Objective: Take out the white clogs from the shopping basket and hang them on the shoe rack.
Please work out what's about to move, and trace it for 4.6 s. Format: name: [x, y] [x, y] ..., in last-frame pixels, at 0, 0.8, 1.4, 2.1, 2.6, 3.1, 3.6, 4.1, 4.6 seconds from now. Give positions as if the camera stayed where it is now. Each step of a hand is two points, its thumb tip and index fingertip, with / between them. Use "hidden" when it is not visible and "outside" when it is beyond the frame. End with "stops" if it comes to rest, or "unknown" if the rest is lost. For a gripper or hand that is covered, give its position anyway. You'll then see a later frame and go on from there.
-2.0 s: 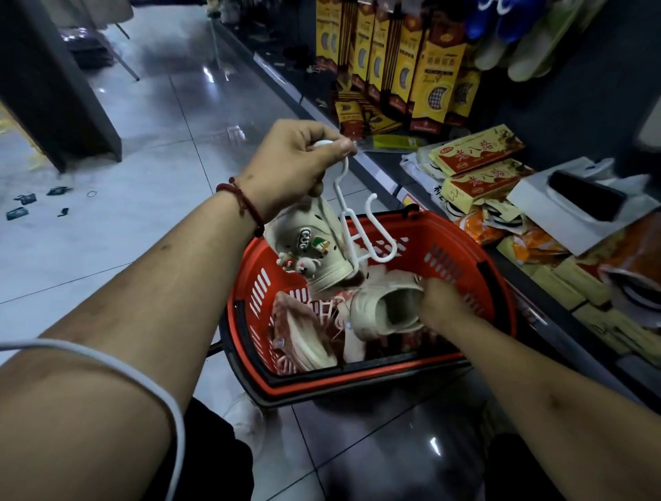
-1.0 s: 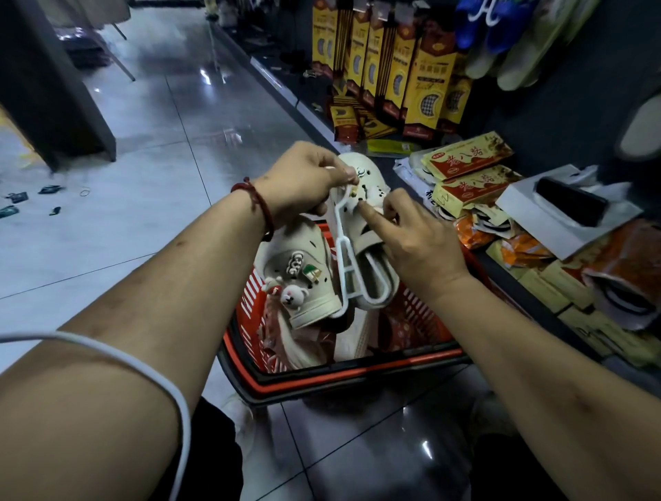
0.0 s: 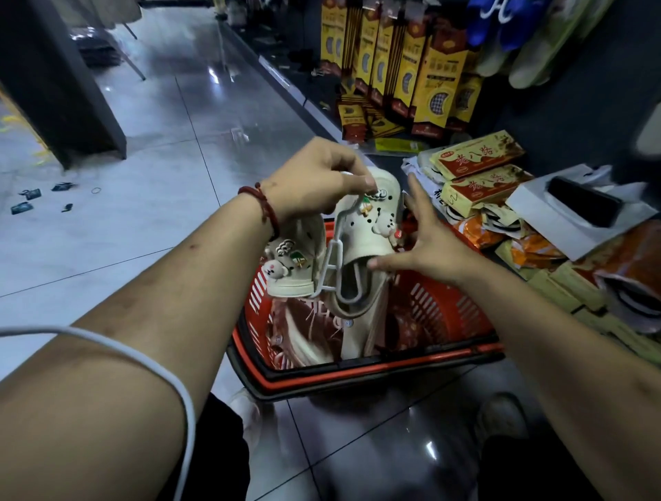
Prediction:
white clog with charms: [295, 263] [290, 288] [270, 265] [312, 243] [509, 249] outside outside outside outside
white clog with charms: [365, 238] [373, 272] [354, 262] [392, 250] outside outside outside outside outside
white plastic shoe hanger: [336, 256] [332, 267] [312, 250] [359, 237] [625, 257] outside outside outside outside
left hand: [369, 182]/[366, 191] [363, 176]/[362, 183] [337, 155]/[339, 164] [388, 153]/[416, 148] outside outside outside outside outside
right hand: [368, 265]/[408, 173] [365, 250]/[366, 216] [381, 256]/[370, 225] [389, 185]/[390, 190] outside outside outside outside outside

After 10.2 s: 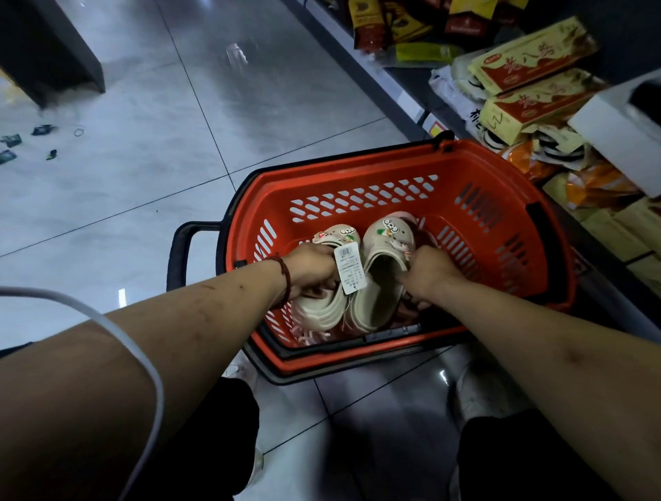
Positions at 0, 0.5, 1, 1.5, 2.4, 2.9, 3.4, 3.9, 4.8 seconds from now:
white clog with charms: [325, 279] [329, 280] [328, 271] [339, 270] [389, 261] [351, 271] [323, 285] [325, 288] [345, 274]
white clog with charms: [380, 274] [379, 273] [386, 267] [390, 264] [441, 248] [407, 272] [387, 273] [398, 297] [398, 297]
white plastic shoe hanger: hidden hidden hidden hidden hidden [305, 227] [302, 225] [351, 255] [379, 263]
left hand: [330, 278]/[350, 270] [327, 283]/[356, 264] [316, 288]/[354, 264] [291, 243]/[305, 239] [350, 292]/[344, 294] [291, 211]/[286, 221] [303, 155]/[290, 178] [328, 182]/[322, 196] [340, 262]/[328, 257]
right hand: [400, 275]/[402, 271] [379, 264]/[390, 262] [332, 264]/[353, 267] [364, 250]/[377, 255] [411, 244]/[424, 246] [373, 248]/[383, 235] [349, 276]/[356, 267] [352, 243]/[352, 249] [384, 254]/[386, 248]

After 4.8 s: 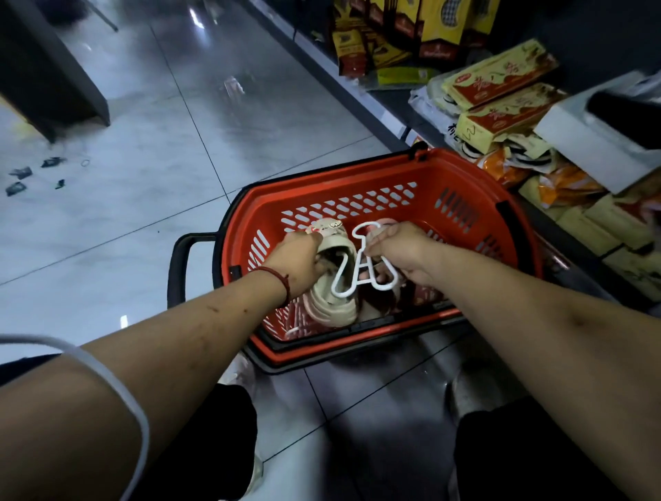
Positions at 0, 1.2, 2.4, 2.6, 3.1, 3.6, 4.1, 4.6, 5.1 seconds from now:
white clog with charms: [330, 274] [335, 202] [291, 174] [278, 176] [255, 186] [258, 192] [262, 204] [290, 209] [291, 212]
white clog with charms: [382, 284] [382, 284] [382, 284] [382, 284] [359, 267] [346, 271] [389, 192] [420, 150] [384, 155]
white plastic shoe hanger: [364, 263] [378, 183] [335, 141] [322, 158] [298, 173] [304, 175] [316, 175] [342, 191] [339, 198]
left hand: [327, 264]/[315, 259] [337, 241]/[295, 153] [317, 70]/[314, 90] [307, 82]/[305, 107] [291, 109]/[282, 127] [297, 115]/[289, 130] [306, 104]/[296, 129] [343, 118]/[327, 141] [343, 133]/[328, 153]
right hand: [367, 255]/[369, 249] [391, 168]/[379, 164] [345, 124]/[333, 124] [332, 151]/[323, 125] [380, 240]/[397, 225] [347, 244]/[388, 235] [383, 175]/[428, 158] [428, 112]/[461, 88] [379, 130]/[397, 88]

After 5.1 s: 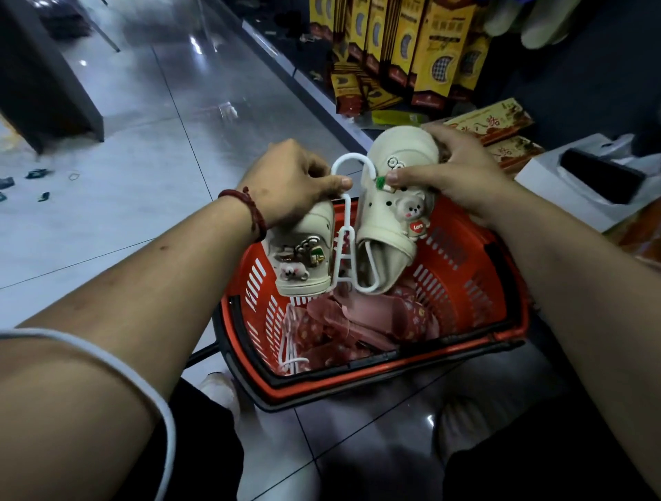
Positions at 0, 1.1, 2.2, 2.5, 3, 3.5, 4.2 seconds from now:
white clog with charms: [303, 251] [288, 247] [390, 247] [591, 229] outside [558, 195] [298, 252]
white clog with charms: [396, 207] [365, 235] outside hidden hidden hidden [426, 245]
white plastic shoe hanger: [346, 238] [326, 230] [461, 229] outside outside [646, 183] [336, 233]
left hand: [354, 180]/[338, 196] [336, 158]/[323, 185] [474, 130]/[478, 124] outside outside outside [316, 153]/[319, 169]
right hand: [386, 179]/[401, 142] [349, 229]/[359, 165] [520, 100]/[518, 121] outside outside outside [390, 203]/[400, 174]

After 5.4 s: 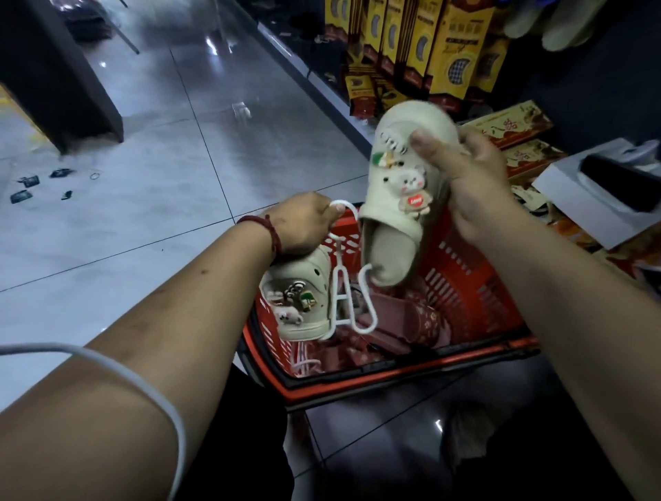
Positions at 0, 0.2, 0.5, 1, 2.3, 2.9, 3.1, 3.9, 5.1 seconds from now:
white clog with charms: [299, 296] [292, 277] [288, 271] [312, 272] [321, 216] [331, 212] [338, 216] [330, 224] [347, 249]
white clog with charms: [406, 191] [408, 239] [375, 315] stops
white plastic shoe hanger: [342, 279] [331, 257] [329, 247] [357, 247] [418, 227] [389, 251] [389, 251] [379, 244] [378, 226]
left hand: [342, 199]/[325, 228] [323, 180]/[313, 211] [318, 170]/[307, 200] [342, 171]/[335, 199] [325, 155]/[309, 149] [332, 152]/[320, 144] [342, 163]/[330, 149] [341, 174]/[333, 155] [375, 168]/[377, 171]
right hand: [409, 140]/[429, 135] [404, 186]/[417, 180] [371, 255]/[383, 234] [336, 226]/[335, 227] [401, 185]/[426, 196] [368, 211]/[394, 230] [371, 209]/[401, 222] [376, 218]/[381, 218] [368, 207]/[370, 211]

